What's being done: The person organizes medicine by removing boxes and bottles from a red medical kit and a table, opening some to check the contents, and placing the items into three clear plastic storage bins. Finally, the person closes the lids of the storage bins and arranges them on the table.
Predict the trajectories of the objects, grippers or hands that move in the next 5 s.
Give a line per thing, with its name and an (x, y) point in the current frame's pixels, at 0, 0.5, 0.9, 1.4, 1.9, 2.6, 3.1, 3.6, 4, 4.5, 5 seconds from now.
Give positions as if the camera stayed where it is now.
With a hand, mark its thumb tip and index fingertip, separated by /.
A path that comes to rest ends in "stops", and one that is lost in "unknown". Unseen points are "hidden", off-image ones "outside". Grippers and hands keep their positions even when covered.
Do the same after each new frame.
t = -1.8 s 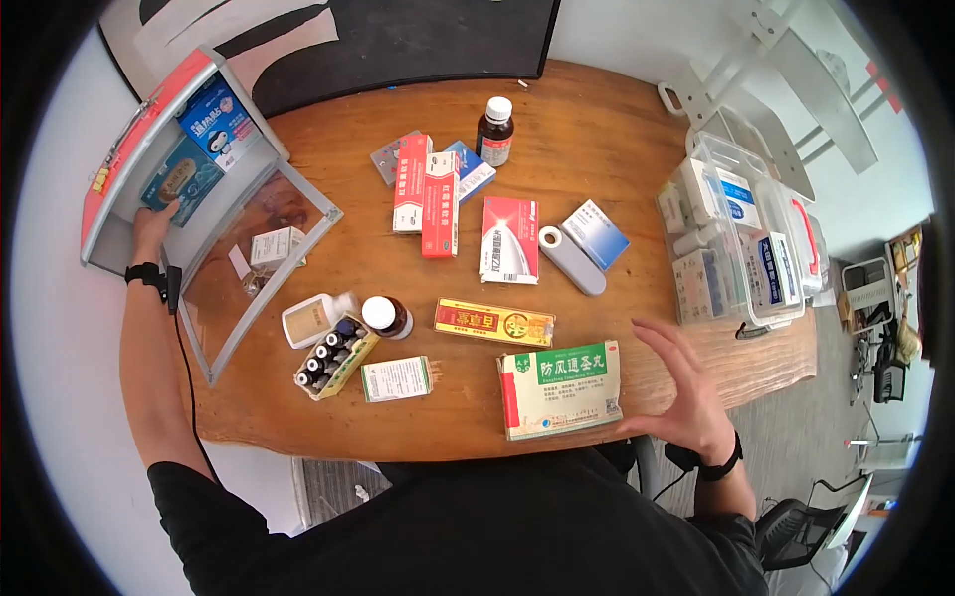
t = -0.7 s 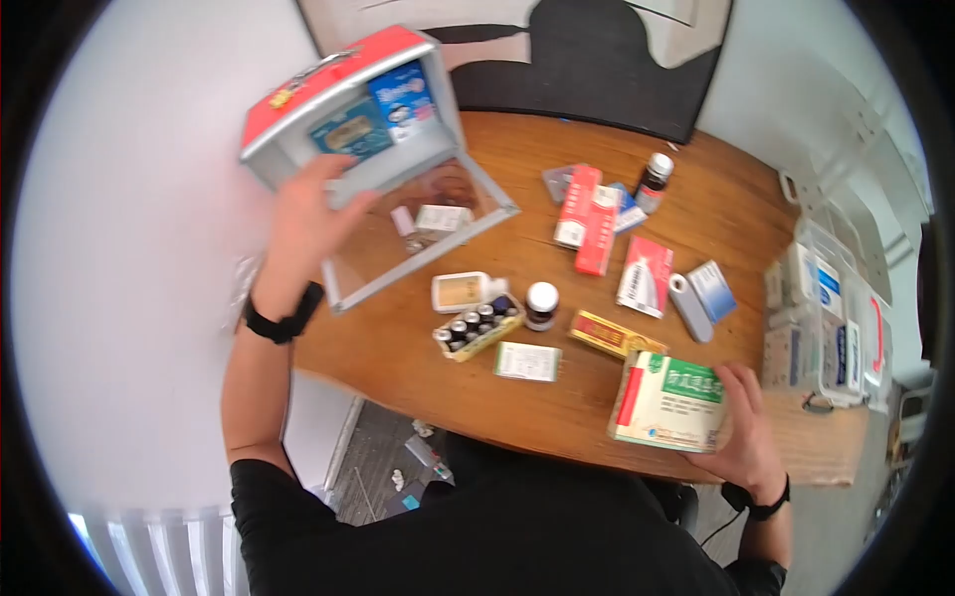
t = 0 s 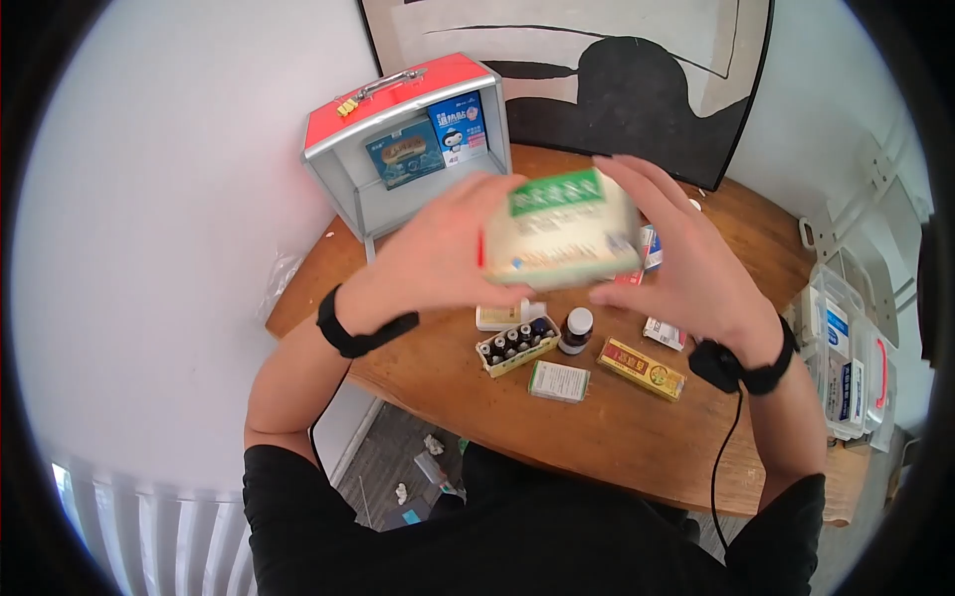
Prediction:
large green and cream medicine box: (561, 228) (457, 160) (463, 171) stops
brown bottle with red label: (681, 227) (681, 227) (681, 227) (681, 227) (681, 227) (683, 197) (573, 221) (374, 185) (368, 188) (369, 184) (361, 169)
brown bottle with blue and white label: (576, 331) (576, 331) (576, 331) (576, 331) (576, 331) (576, 331) (576, 331) (576, 331) (585, 326) (581, 313) (510, 252)
left hand: (519, 291)/(525, 181) (438, 188)/(430, 140) (450, 192)/(428, 167) (438, 190)/(430, 172) (493, 314)/(499, 287) (481, 290)/(475, 267) (584, 246)/(566, 210) (377, 188)/(360, 181) (362, 179)/(354, 167) (360, 158)/(357, 153) (527, 294)/(525, 248)
right hand: (604, 289)/(607, 166) (685, 356)/(702, 292) (706, 409)/(722, 368) (707, 379)/(718, 349) (687, 230)/(691, 211) (693, 182)/(698, 176) (584, 212)/(588, 192) (580, 344)/(576, 318) (593, 331)/(602, 314) (592, 320)/(600, 303) (520, 279)/(526, 242)

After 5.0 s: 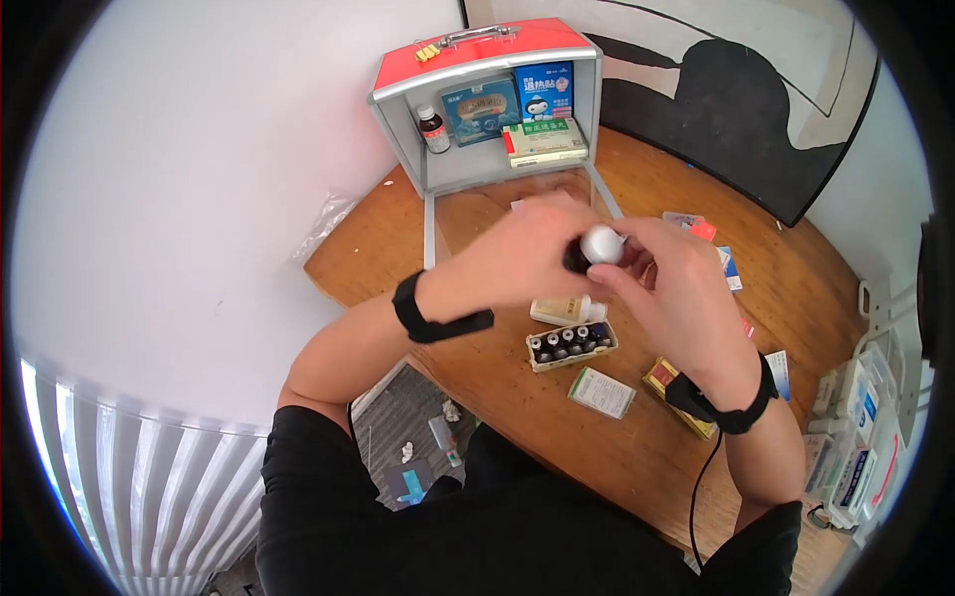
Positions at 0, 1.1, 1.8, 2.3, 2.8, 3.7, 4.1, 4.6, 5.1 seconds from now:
brown bottle with blue and white label: (591, 250) (437, 151) (434, 144) stops
yellow carton of vials: (571, 344) (571, 344) (581, 336) (481, 139) stops
small white and green medicine box: (561, 227) (561, 227) (561, 227) (561, 227) (561, 227) (561, 227) (561, 227) (561, 227) (583, 245)
small white and green medicine box: (601, 393) (601, 393) (601, 393) (607, 396) (614, 396) (618, 400) (618, 400) (618, 401) (623, 412)
left hand: (597, 298)/(605, 248) (437, 127)/(429, 123) (561, 359)/(558, 328) (468, 149)/(462, 125) (470, 123)/(465, 124) (585, 292)/(586, 287) (587, 264)/(590, 247) (573, 269)/(588, 239) (594, 293)/(599, 276)
right hand: (597, 284)/(611, 244) (644, 348)/(659, 320) (608, 417)/(630, 394) (614, 421)/(633, 400) (625, 421)/(642, 400) (622, 434)/(648, 400) (674, 475)/(704, 437) (622, 432)/(638, 391) (632, 437)/(641, 399)

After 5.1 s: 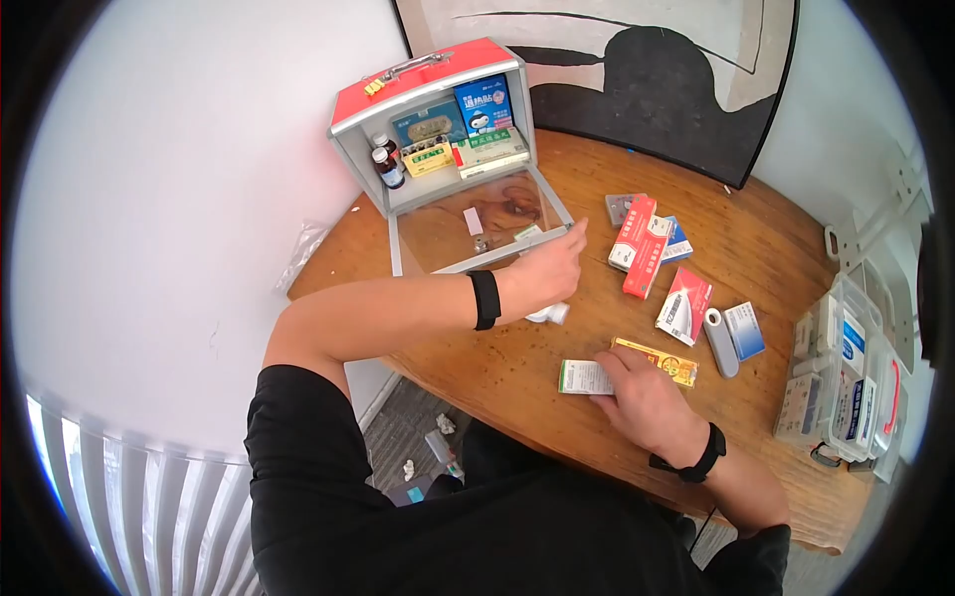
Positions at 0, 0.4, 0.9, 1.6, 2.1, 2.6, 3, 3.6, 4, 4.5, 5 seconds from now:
small white and green medicine box: (530, 235) (605, 282) (581, 270) (577, 272) (577, 272) (577, 272) (577, 272) (577, 272) (577, 272) (577, 272) (531, 240)
white bottle with yellow label: (545, 313) (545, 313) (545, 313) (512, 294) (438, 160) (427, 163) (395, 185) (395, 185) (393, 186) (392, 178) (392, 178)
left hand: (546, 277)/(549, 262) (582, 287)/(599, 271) (575, 290)/(591, 249) (496, 307)/(513, 284) (430, 167)/(428, 148) (427, 161)/(419, 145) (387, 179)/(385, 161) (386, 182)/(383, 164) (387, 181)/(383, 160) (563, 275)/(566, 232) (511, 241)/(540, 221)

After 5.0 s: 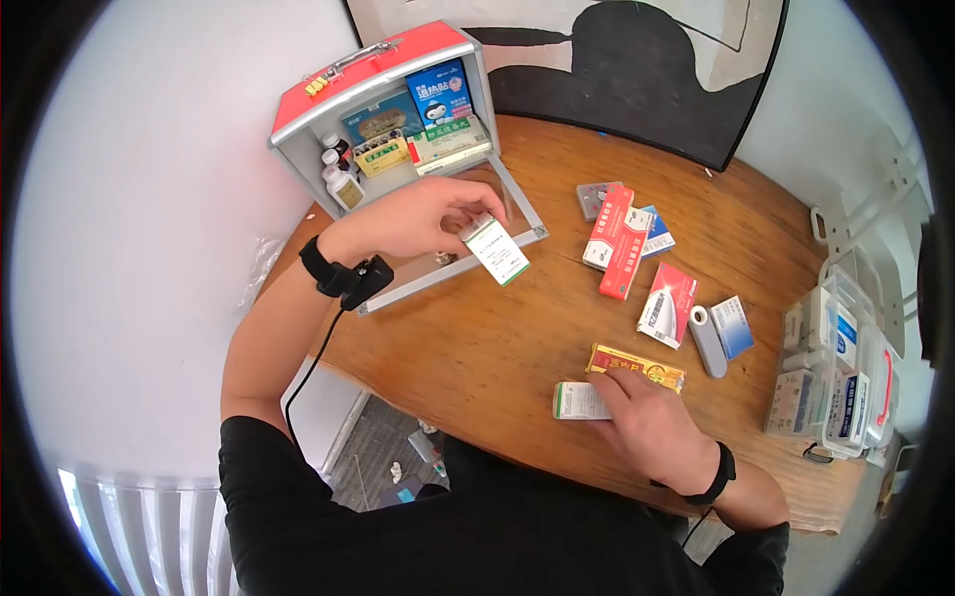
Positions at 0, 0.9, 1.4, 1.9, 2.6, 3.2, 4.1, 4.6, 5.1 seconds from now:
small white and green medicine box: (494, 249) (383, 163) (400, 157) stops
small white and green medicine box: (583, 401) (579, 405) (575, 394) (581, 326) (392, 205) (382, 165) (372, 164) stops
long yellow ointment box: (636, 368) (636, 368) (636, 368) (636, 368) (636, 368) (636, 368) (640, 377) (599, 402) (596, 401)
left hand: (472, 252)/(504, 226) (376, 165)/(371, 142) (394, 162)/(387, 139) (493, 270)/(495, 212) (387, 227)/(382, 187) (372, 171)/(363, 141) (592, 388)/(604, 355) (559, 403)/(570, 366) (655, 265)/(651, 227)
right hand: (597, 426)/(597, 381) (595, 430)/(591, 383) (593, 420)/(586, 370) (587, 357)/(604, 303) (635, 423)/(647, 370) (660, 418)/(674, 382) (666, 413)/(676, 379) (679, 474)/(693, 439) (693, 495)/(718, 467)

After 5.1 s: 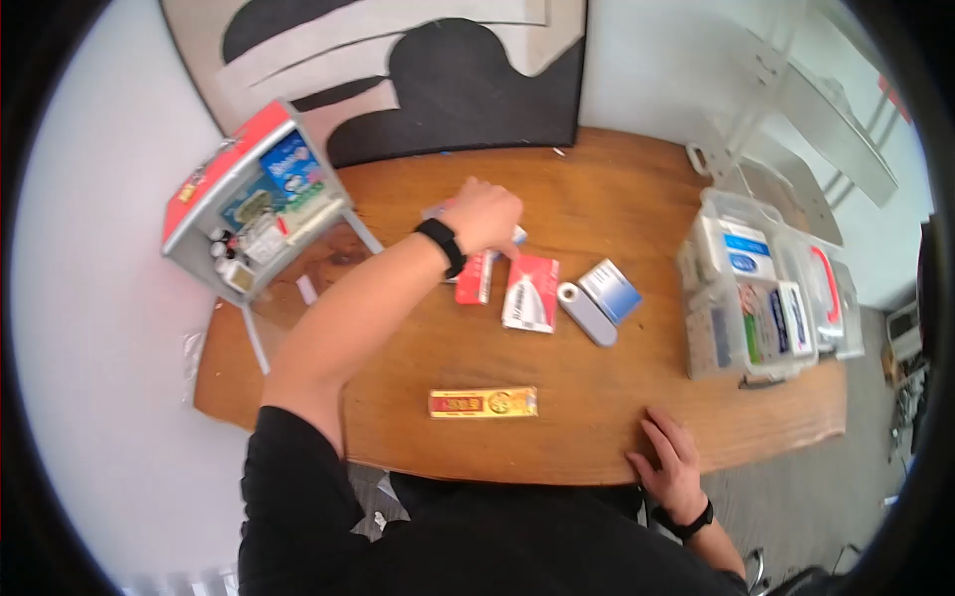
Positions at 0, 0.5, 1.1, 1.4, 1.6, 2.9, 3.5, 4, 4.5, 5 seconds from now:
dark blue and white medicine box: (518, 234) (533, 180) (286, 201) (319, 195) (321, 188) (319, 195) stops
small gray translucent case: (434, 213) (434, 213) (434, 213) (434, 213) (434, 213) (405, 207) (346, 196) (305, 190) stops
light blue and white medicine box: (610, 291) (610, 291) (610, 291) (610, 291) (610, 291) (610, 291) (610, 291) (608, 284) (623, 273) (431, 339)
left hand: (509, 260)/(495, 226) (541, 179)/(524, 155) (282, 200)/(283, 201) (317, 196)/(298, 197) (318, 202)/(305, 193) (397, 235)/(393, 200) (307, 193)/(303, 182) (326, 256)/(317, 230) (377, 337)/(361, 318) (381, 367)/(388, 344)
right hand: (632, 462)/(644, 429) (642, 446)/(649, 424) (638, 444)/(643, 420) (638, 444)/(645, 420) (638, 443)/(644, 420) (640, 441)/(643, 418) (636, 445)/(638, 420) (609, 297)/(631, 280) (625, 296)/(634, 271) (444, 384)/(427, 313)

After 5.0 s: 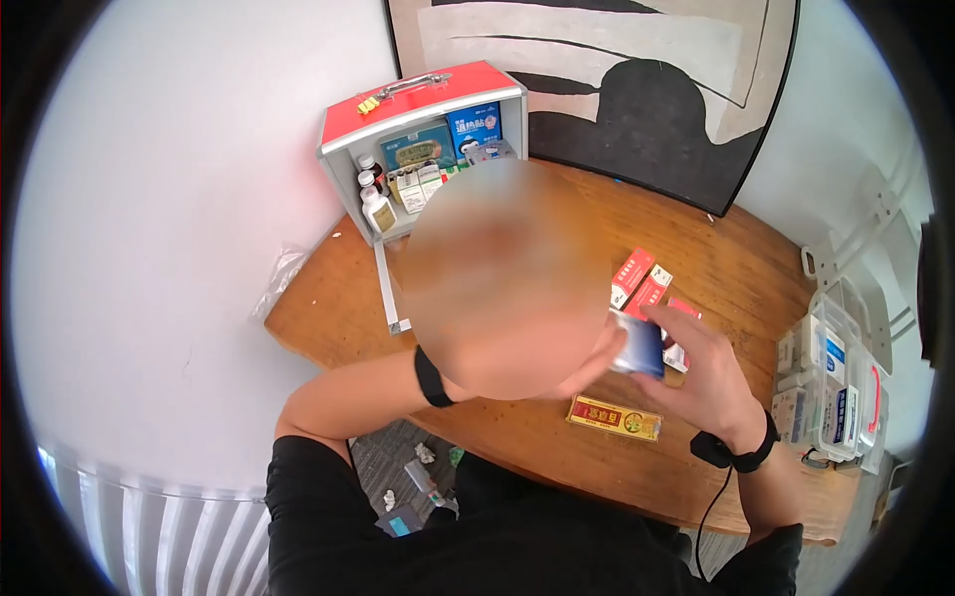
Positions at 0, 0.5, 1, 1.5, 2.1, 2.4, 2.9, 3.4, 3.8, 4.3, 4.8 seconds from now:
light blue and white medicine box: (637, 346) (499, 148) stops
wide red and white medicine box: (680, 331) (680, 331) (680, 331) (686, 339) (673, 386) (643, 337) (434, 151) (432, 167) (422, 198) (420, 203) (433, 196)
left hand: (589, 358)/(611, 339) (484, 166)/(480, 150) (515, 179)/(511, 157) (666, 360)/(688, 317) (654, 384)/(716, 343) (626, 352)/(635, 287) (412, 156)/(417, 139) (413, 165)/(419, 152) (405, 195)/(405, 184) (393, 186)/(391, 190) (525, 243)/(509, 221)
right hand: (635, 389)/(643, 322) (666, 435)/(680, 390) (709, 375)/(722, 345) (722, 395)/(736, 388) (693, 362)/(687, 353) (667, 336)/(659, 328) (667, 400)/(673, 355) (673, 404)/(681, 367) (672, 407)/(679, 368) (678, 404)/(684, 366) (680, 393)/(687, 370)

